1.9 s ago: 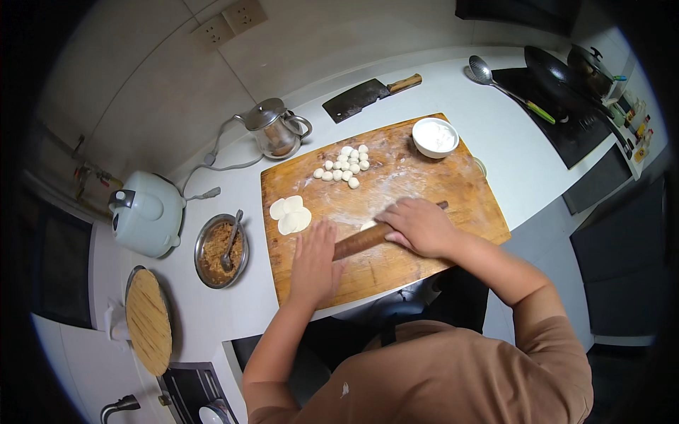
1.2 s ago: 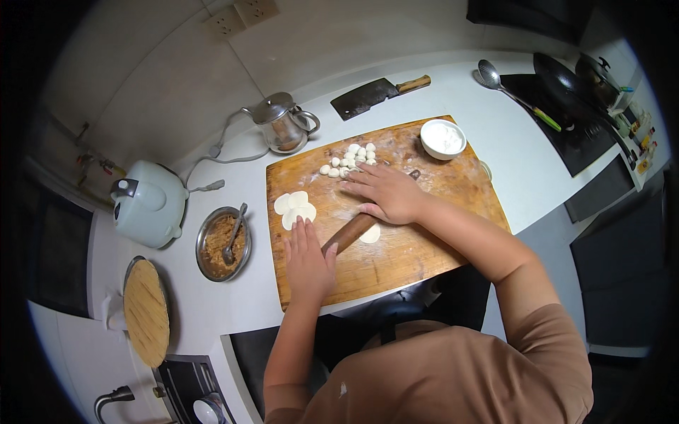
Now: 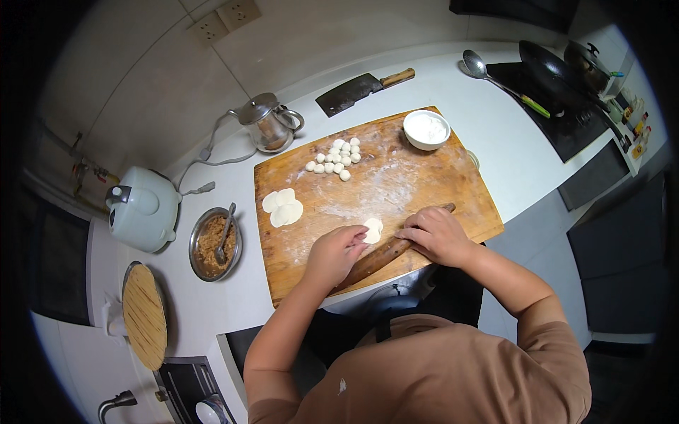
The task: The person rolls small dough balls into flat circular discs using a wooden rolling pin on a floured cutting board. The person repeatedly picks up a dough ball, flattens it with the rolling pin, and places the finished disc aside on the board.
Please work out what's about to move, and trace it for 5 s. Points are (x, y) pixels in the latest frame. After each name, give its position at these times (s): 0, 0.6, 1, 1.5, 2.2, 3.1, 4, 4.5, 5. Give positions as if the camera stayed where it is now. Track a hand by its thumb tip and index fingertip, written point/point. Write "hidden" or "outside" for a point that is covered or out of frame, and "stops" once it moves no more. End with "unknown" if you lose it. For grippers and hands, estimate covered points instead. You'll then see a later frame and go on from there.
wooden rolling pin: (387, 252) (368, 213) (368, 233) (376, 243) (385, 247) (375, 262) (340, 225) (358, 252) (359, 250)
flat dough disc: (371, 230) (370, 232) (370, 232) (370, 232) (374, 251) (344, 232) (339, 242) (343, 254) (342, 256)
left hand: (360, 242)/(358, 230) (341, 225)/(323, 195) (348, 270)/(328, 234) (347, 282)/(334, 247) (373, 245)/(371, 241) (339, 246)/(344, 224) (308, 239)/(297, 208) (331, 239)/(331, 230) (340, 252)/(337, 252)
right hand: (411, 242)/(400, 233) (383, 196)/(381, 172) (384, 229)/(373, 198) (398, 248)/(386, 218) (406, 244)/(392, 235) (407, 250)/(390, 242) (353, 217)/(348, 189) (381, 257)/(365, 233) (378, 250)/(364, 236)

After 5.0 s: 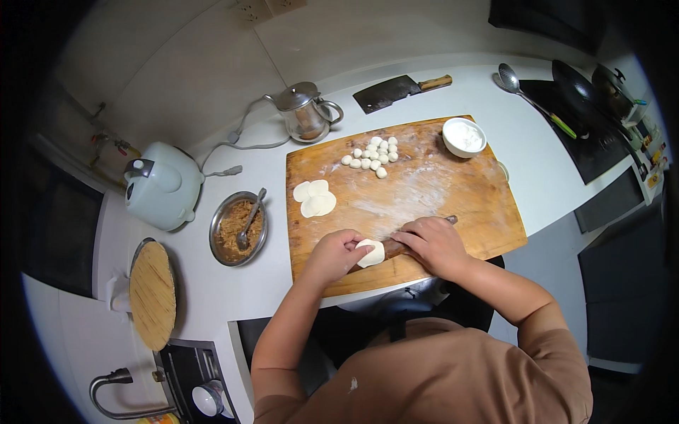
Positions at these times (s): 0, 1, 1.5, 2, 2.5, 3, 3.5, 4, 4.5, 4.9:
wooden rolling pin: (388, 248) (444, 155) (440, 160) (439, 159) (431, 165) (406, 228) (396, 224) (396, 222) (404, 246) (403, 256)
flat dough disc: (370, 252) (323, 201) stops
small piece of white dough: (381, 173) (381, 173) (396, 205) (404, 209) (418, 218) (418, 218) (418, 218) (418, 218) (408, 227) (405, 236)
left hand: (367, 248)/(365, 249) (356, 181)/(357, 167) (385, 216)/(384, 200) (426, 214)/(429, 185) (390, 218)/(386, 186) (365, 257)/(353, 219) (369, 240)/(359, 199) (366, 237)/(355, 206) (394, 226)/(392, 218) (391, 231)/(393, 224)
right hand: (407, 250)/(395, 235) (473, 197)/(482, 173) (471, 202)/(479, 177) (471, 202)/(480, 177) (468, 203)/(475, 180) (441, 237)/(435, 216) (419, 231)/(420, 192) (413, 226)/(414, 189) (428, 254)/(416, 235) (431, 258)/(416, 244)

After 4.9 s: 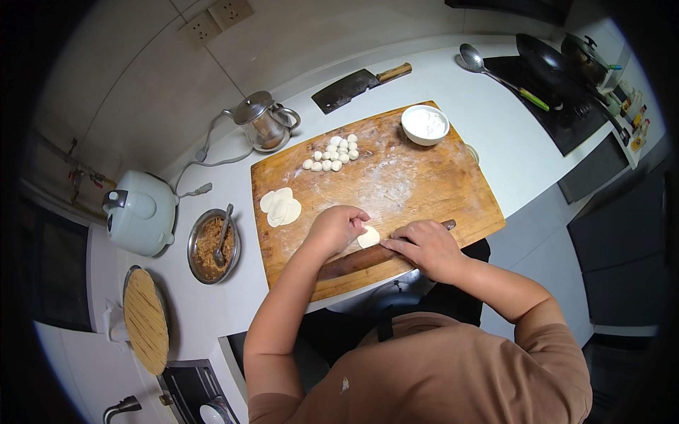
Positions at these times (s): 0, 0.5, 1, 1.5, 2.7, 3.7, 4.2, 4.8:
wooden rolling pin: (375, 254) (374, 258) (361, 239) (372, 251) (351, 223) (364, 255) (372, 248) (372, 252)
small piece of white dough: (368, 236) (356, 243) (354, 241) (353, 240) (353, 240) (355, 249) (359, 245) (350, 235)
left hand: (362, 230)/(363, 222) (348, 240)/(353, 226) (326, 256)/(314, 222) (344, 272)/(339, 245) (318, 223)/(303, 192) (358, 238)/(359, 232) (357, 240)/(356, 236) (322, 257)/(316, 239)
right hand: (404, 253)/(386, 241) (408, 255)/(387, 243) (372, 233)/(361, 204) (392, 257)/(380, 232) (359, 213)/(354, 181) (387, 256)/(372, 239) (395, 246)/(378, 235) (400, 252)/(387, 236)

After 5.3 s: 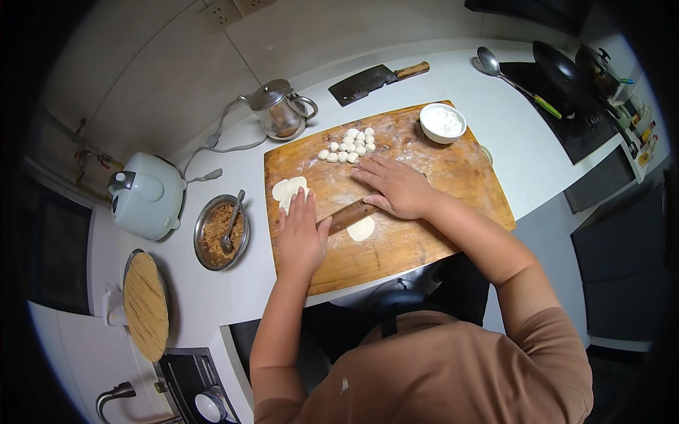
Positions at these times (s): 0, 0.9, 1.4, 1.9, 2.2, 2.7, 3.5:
wooden rolling pin: (358, 211) (384, 239) (375, 236) (373, 226) (357, 213) (426, 136) (440, 132)
small piece of white dough: (361, 228) (372, 248) (367, 243) (365, 242) (356, 238) (332, 224) (299, 203)
bunch of small dough balls: (349, 146) (349, 146) (349, 146) (349, 146) (349, 146) (349, 146) (388, 194)
left hand: (325, 222)/(308, 193) (362, 242)/(357, 245) (361, 240)/(358, 223) (355, 242)/(351, 223) (345, 234)/(339, 217) (308, 186)/(304, 167) (379, 216)/(399, 195)
right hand: (367, 199)/(357, 170) (406, 236)/(392, 225) (401, 232)/(386, 222) (400, 226)/(387, 212) (396, 226)/(391, 204) (461, 176)/(455, 163) (457, 188)/(461, 171)

